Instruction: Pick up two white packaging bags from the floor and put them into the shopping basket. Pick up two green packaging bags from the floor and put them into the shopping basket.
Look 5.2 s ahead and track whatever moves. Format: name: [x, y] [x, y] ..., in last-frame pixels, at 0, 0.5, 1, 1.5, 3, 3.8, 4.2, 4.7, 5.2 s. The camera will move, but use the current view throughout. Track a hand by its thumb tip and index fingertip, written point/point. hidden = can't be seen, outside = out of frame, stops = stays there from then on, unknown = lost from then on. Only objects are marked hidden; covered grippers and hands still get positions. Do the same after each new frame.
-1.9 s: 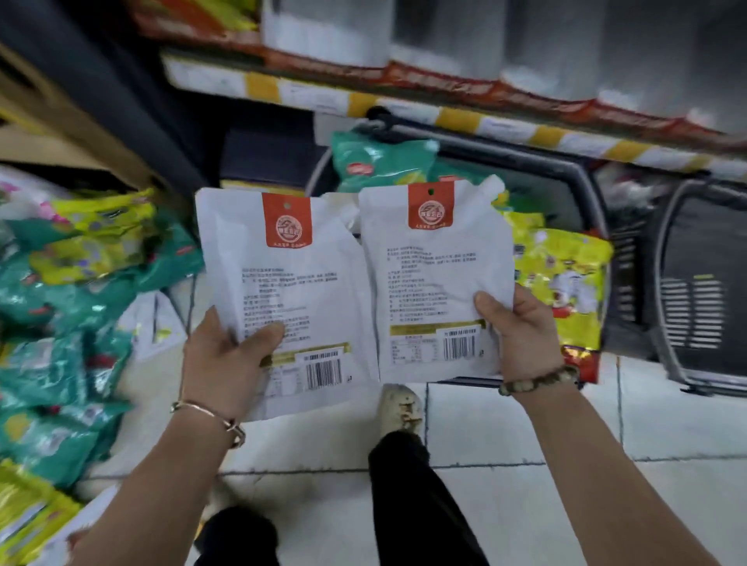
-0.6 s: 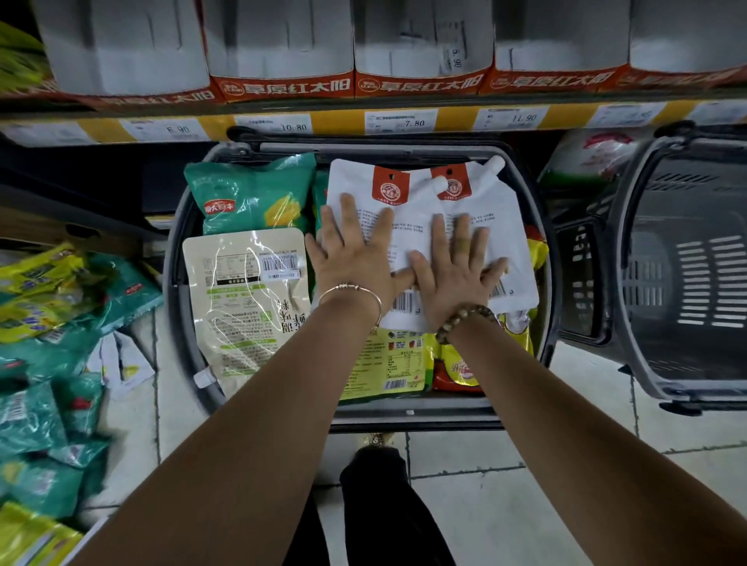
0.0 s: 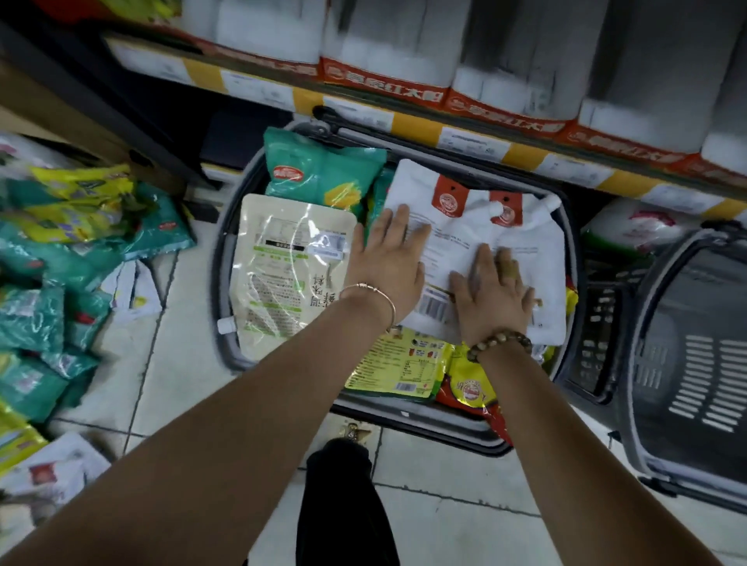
white spouted seasoning pouch: [430, 247] [402, 252] stops
white spouted seasoning pouch: [521, 266] [500, 307] stops
green corn starch bag: [26, 385] [26, 385] [26, 385] [26, 385] [44, 373] [15, 361] outside outside [24, 330]
green corn starch bag: [29, 319] [29, 319] [29, 319] [29, 319] [77, 317] [64, 313] [22, 301] outside [89, 338]
left hand: [413, 260]/[421, 217] [90, 366]/[82, 320] outside outside [4, 362]/outside outside outside outside [16, 246]/[2, 257]
right hand: [455, 275]/[485, 243] [250, 327]/[269, 288] outside outside [60, 317]/[88, 283] [74, 302]/[74, 291] [56, 275]/[47, 268] [14, 255]/[12, 251] [162, 273]/[171, 262]

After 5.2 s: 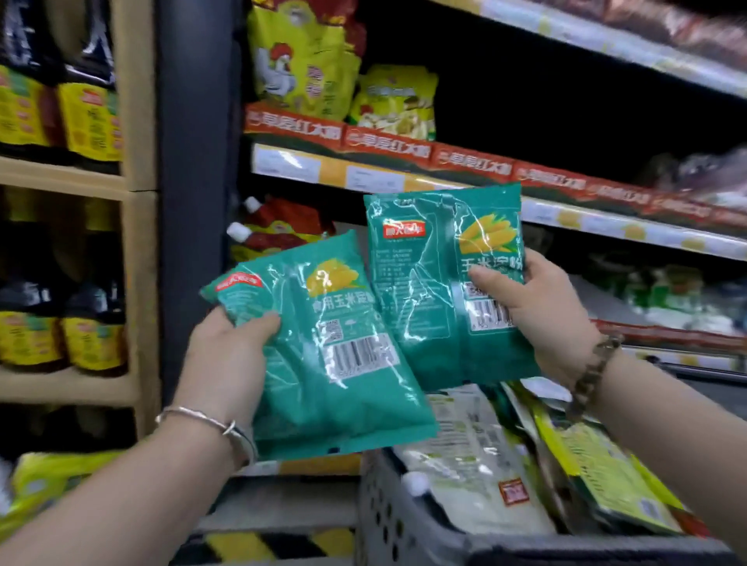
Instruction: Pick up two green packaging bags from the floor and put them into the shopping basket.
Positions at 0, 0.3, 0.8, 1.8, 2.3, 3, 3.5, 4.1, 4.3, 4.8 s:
green corn starch bag: [324, 352] [443, 381] [470, 425] [460, 444] stops
green corn starch bag: [452, 288] [555, 346] [571, 406] [570, 450] [580, 476] stops
left hand: [289, 318]/[297, 310] [411, 356]/[414, 342] [473, 386]/[451, 318] [502, 436]/[469, 371] [147, 483]/[153, 419] outside unknown
right hand: [472, 266]/[476, 260] [556, 316]/[553, 322] [546, 372]/[546, 326] [512, 415]/[507, 350] [164, 525]/[162, 420] outside outside outside outside outside

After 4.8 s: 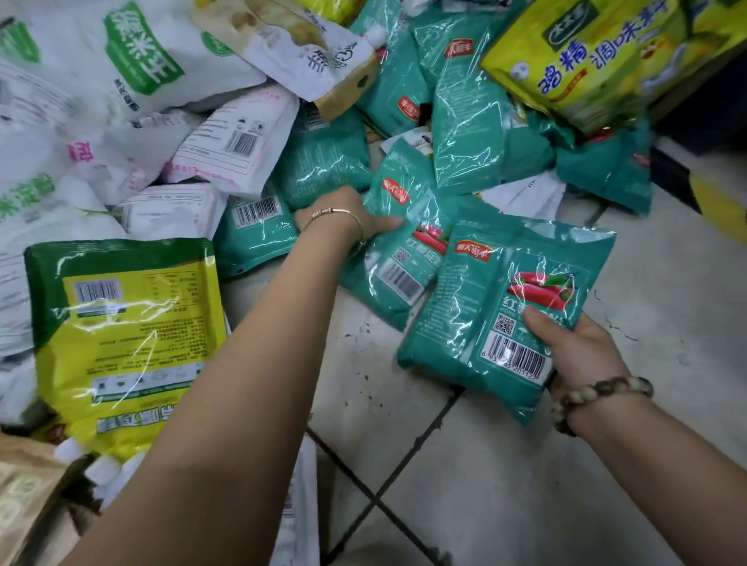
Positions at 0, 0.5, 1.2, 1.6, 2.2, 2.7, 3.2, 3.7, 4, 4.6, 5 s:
green sweet potato starch bag: [504, 306] [563, 293] [745, 315] outside hidden hidden hidden hidden hidden hidden hidden
green sweet potato starch bag: [403, 239] [412, 253] [501, 237] [729, 203] hidden hidden hidden hidden hidden hidden hidden
left hand: [407, 221]/[356, 212] [395, 225]/[372, 231] [489, 211]/[476, 215] outside/[712, 206] unknown
right hand: [516, 304]/[518, 298] [575, 304]/[573, 289] outside outside unknown

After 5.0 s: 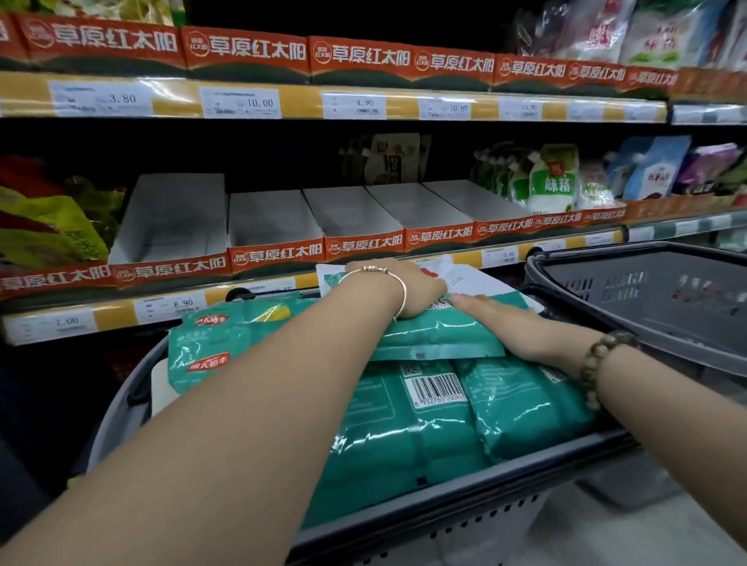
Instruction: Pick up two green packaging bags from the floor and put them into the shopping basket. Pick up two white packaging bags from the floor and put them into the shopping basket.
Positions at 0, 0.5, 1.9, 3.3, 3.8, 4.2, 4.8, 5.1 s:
right hand: [454, 295]/[445, 292] [449, 302]/[465, 274] unknown

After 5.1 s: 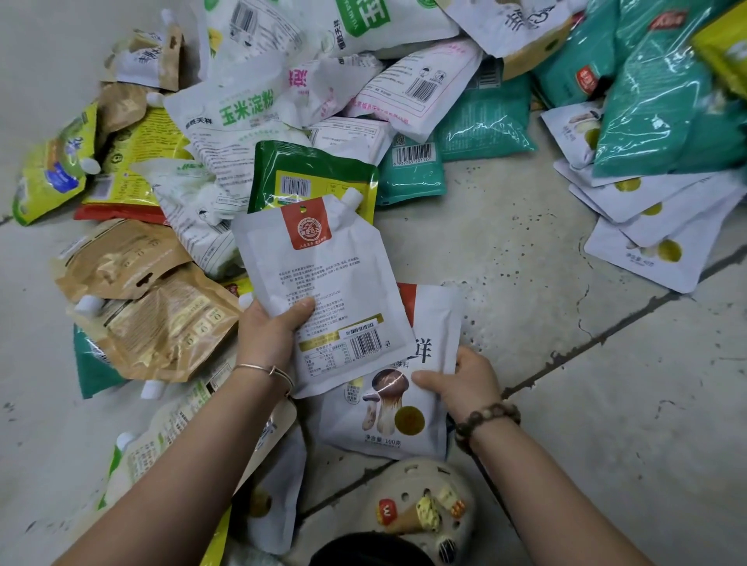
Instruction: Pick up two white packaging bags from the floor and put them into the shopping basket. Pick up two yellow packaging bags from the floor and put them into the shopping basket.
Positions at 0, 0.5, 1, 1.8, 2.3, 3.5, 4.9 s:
white spouted seasoning pouch: [324, 292] [420, 264] outside hidden hidden hidden hidden
white spouted seasoning pouch: [391, 371] [584, 271] hidden hidden hidden hidden hidden
left hand: [313, 304]/[308, 285] [397, 266]/[404, 245] outside unknown
right hand: [411, 376]/[421, 361] [596, 274]/[623, 255] unknown

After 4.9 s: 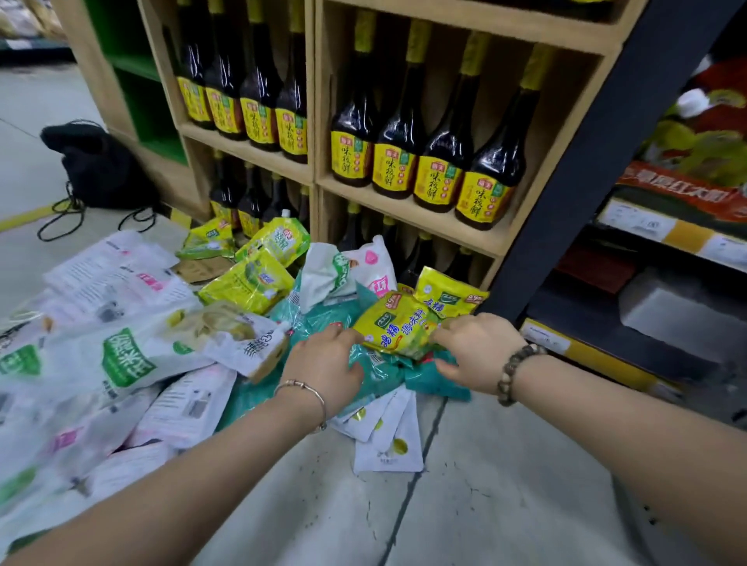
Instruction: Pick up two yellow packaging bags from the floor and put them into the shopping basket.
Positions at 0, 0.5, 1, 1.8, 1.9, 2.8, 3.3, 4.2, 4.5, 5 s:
yellow chicken seasoning bag: [397, 323] [397, 323] [376, 325] [349, 373] [349, 374] [328, 387] [436, 317] outside outside outside
yellow chicken seasoning bag: [449, 295] [449, 295] [449, 295] [440, 308] [440, 309] [449, 337] [639, 321] outside outside outside
left hand: [360, 356]/[365, 327] [340, 373]/[344, 354] [345, 387]/[332, 367] [354, 381]/[343, 372] [354, 381]/[342, 373] [329, 399]/[325, 395] [454, 320]/[410, 359] outside outside outside
right hand: [431, 351]/[433, 339] [423, 324]/[431, 303] [398, 323]/[415, 335] [438, 328]/[457, 333] [433, 325]/[459, 327] [441, 353]/[453, 344] [604, 368]/[630, 361] outside outside outside

